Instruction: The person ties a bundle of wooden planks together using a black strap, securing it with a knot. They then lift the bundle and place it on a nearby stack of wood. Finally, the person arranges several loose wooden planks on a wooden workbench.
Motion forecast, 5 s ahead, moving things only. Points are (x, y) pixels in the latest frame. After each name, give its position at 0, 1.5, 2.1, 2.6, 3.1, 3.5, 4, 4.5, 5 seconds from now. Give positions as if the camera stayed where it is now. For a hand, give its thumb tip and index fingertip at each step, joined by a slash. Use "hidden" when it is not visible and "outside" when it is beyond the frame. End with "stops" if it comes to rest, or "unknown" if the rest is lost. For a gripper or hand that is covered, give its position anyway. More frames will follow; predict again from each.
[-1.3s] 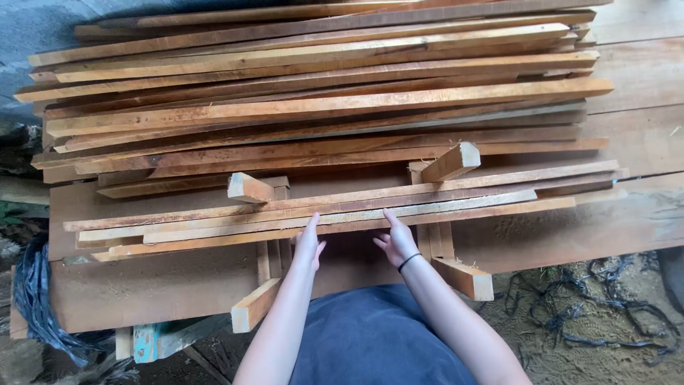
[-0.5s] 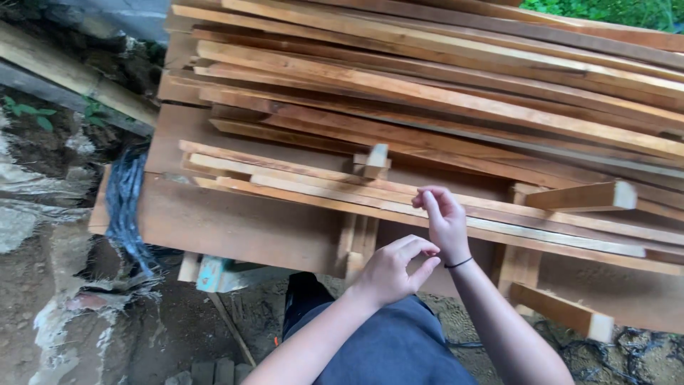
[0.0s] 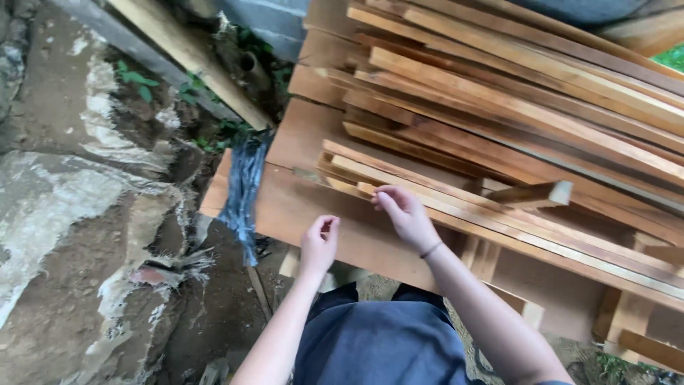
black plastic strap: hidden (454, 229) (484, 244) (471, 221) (458, 200) (463, 220) (468, 209) (455, 199) (464, 202)
left hand: (337, 223)/(337, 222) (402, 227)/(402, 225) (411, 230)/(402, 232) (391, 234)/(403, 227) (420, 251)/(418, 246) (436, 249)/(425, 246) (475, 226)/(471, 226) (461, 186)/(457, 187) (461, 182)/(456, 181)
right hand: (381, 195)/(374, 190) (422, 178)/(419, 174) (459, 201)/(458, 195) (439, 210)/(440, 211) (447, 190)/(453, 192) (470, 215)/(462, 204) (468, 197)/(463, 193) (452, 203)/(459, 209) (470, 192)/(470, 207)

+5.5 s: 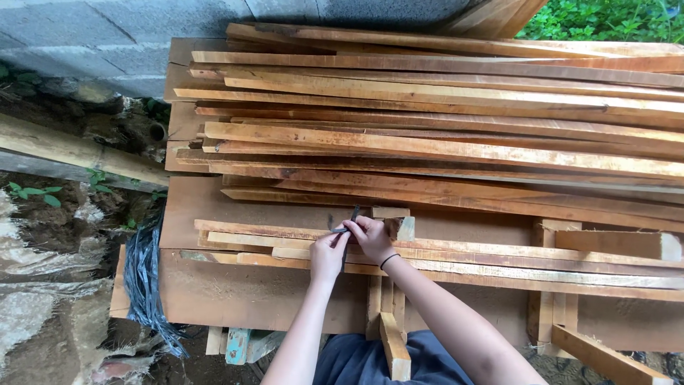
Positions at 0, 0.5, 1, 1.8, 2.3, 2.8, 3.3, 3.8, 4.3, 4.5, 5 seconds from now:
left hand: (349, 234)/(348, 228) (342, 236)/(341, 232) (347, 235)/(344, 233) (339, 233)/(346, 234) (352, 257)/(356, 263) (347, 259)/(350, 273) (327, 207)/(333, 223) (351, 229)/(351, 248) (352, 260)/(349, 271) (350, 257)/(348, 270) (348, 254)/(351, 271)
right hand: (348, 222)/(350, 232) (347, 230)/(352, 226) (354, 235)/(352, 240) (346, 223)/(342, 229) (342, 212)/(338, 220) (343, 214)/(338, 218) (342, 212)/(337, 216) (344, 216)/(339, 220) (341, 211)/(338, 215) (342, 219)/(350, 227) (346, 227)/(346, 229)

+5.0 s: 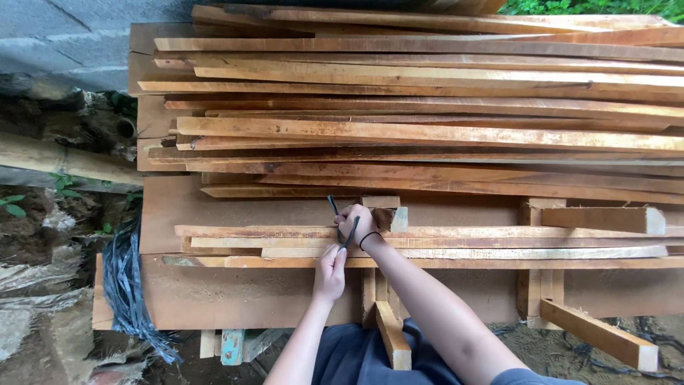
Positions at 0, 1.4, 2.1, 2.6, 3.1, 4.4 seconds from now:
left hand: (342, 247)/(346, 263) (331, 192)/(340, 194) (335, 224)/(338, 222) (331, 224)/(332, 225) (334, 226)/(334, 225) (338, 220)/(337, 220)

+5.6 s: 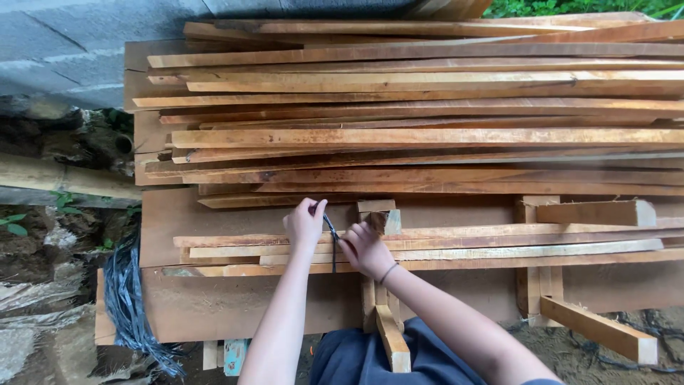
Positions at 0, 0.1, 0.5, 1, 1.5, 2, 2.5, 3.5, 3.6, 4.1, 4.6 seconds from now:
black plastic strap: (335, 236) (316, 237) stops
black plastic strap: hidden hidden hidden hidden hidden hidden (142, 295) (193, 265) (204, 262) (323, 263) (430, 289)
left hand: (326, 202)/(320, 208) (311, 211)/(304, 207) (317, 231)/(313, 231) (318, 230)/(312, 231) (278, 251)/(272, 242) (130, 322)/(131, 317) (128, 318)/(132, 308) (181, 280)/(184, 276) (196, 274)/(198, 269) (313, 265)/(315, 258) (425, 264)/(428, 257)
right hand: (341, 240)/(347, 243) (339, 247)/(341, 242) (341, 245)/(342, 230) (342, 244)/(341, 229) (313, 247)/(308, 247) (161, 299)/(159, 295) (151, 293)/(162, 281) (201, 265)/(193, 267) (203, 266)/(198, 265) (332, 269)/(331, 262) (443, 291)/(438, 287)

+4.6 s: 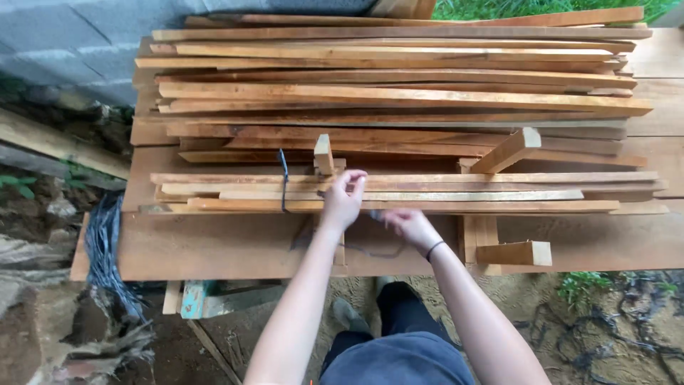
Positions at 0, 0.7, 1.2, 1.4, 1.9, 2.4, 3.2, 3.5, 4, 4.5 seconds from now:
black plastic strap: (376, 217) (427, 257) (410, 261) (414, 250) (420, 198) (427, 174) (428, 172) (428, 176) (432, 166) (429, 162)
left hand: (364, 180)/(367, 176) (404, 189)/(398, 198) (416, 191)/(401, 198) (428, 191)/(412, 200) (425, 185)/(424, 184) (427, 173)/(428, 170) (428, 176)/(427, 179) (431, 173)/(430, 177) (432, 166)/(427, 166) (437, 161)/(420, 143)
right hand: (386, 217)/(384, 218) (426, 241)/(419, 238) (425, 236)/(421, 230) (424, 232)/(420, 226) (424, 242)/(418, 245) (438, 221)/(434, 231) (434, 162)/(437, 162) (428, 189)/(427, 188) (438, 180)/(436, 181) (432, 176)/(429, 179)

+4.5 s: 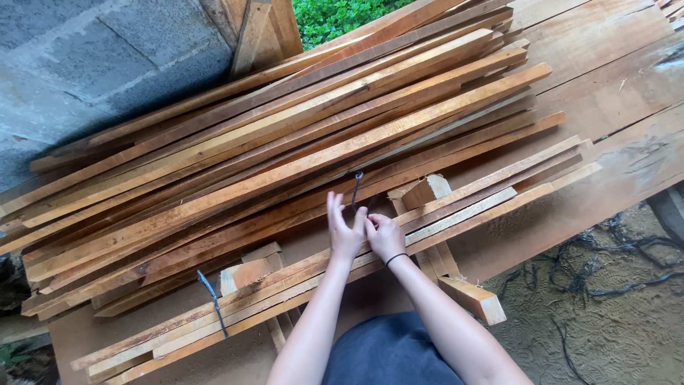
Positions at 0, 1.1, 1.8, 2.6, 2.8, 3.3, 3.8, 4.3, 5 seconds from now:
black plastic strap: (358, 210) (364, 222) (364, 216) (365, 227) (364, 232) (362, 234) (357, 220) (363, 221) (367, 222)
left hand: (364, 210)/(341, 194) (368, 222)/(367, 221) (363, 208)/(369, 217) (357, 199)/(364, 209) (359, 204)/(365, 212) (352, 214)/(358, 222) (349, 201)/(355, 208) (362, 231)/(364, 224) (363, 230)/(363, 225)
right hand: (367, 222)/(366, 223) (373, 227)/(373, 229) (371, 219)/(366, 226) (371, 250)/(377, 257) (369, 247)/(374, 256) (365, 247)/(366, 257) (354, 225)/(360, 232) (365, 226)/(363, 226) (366, 225)/(366, 230)

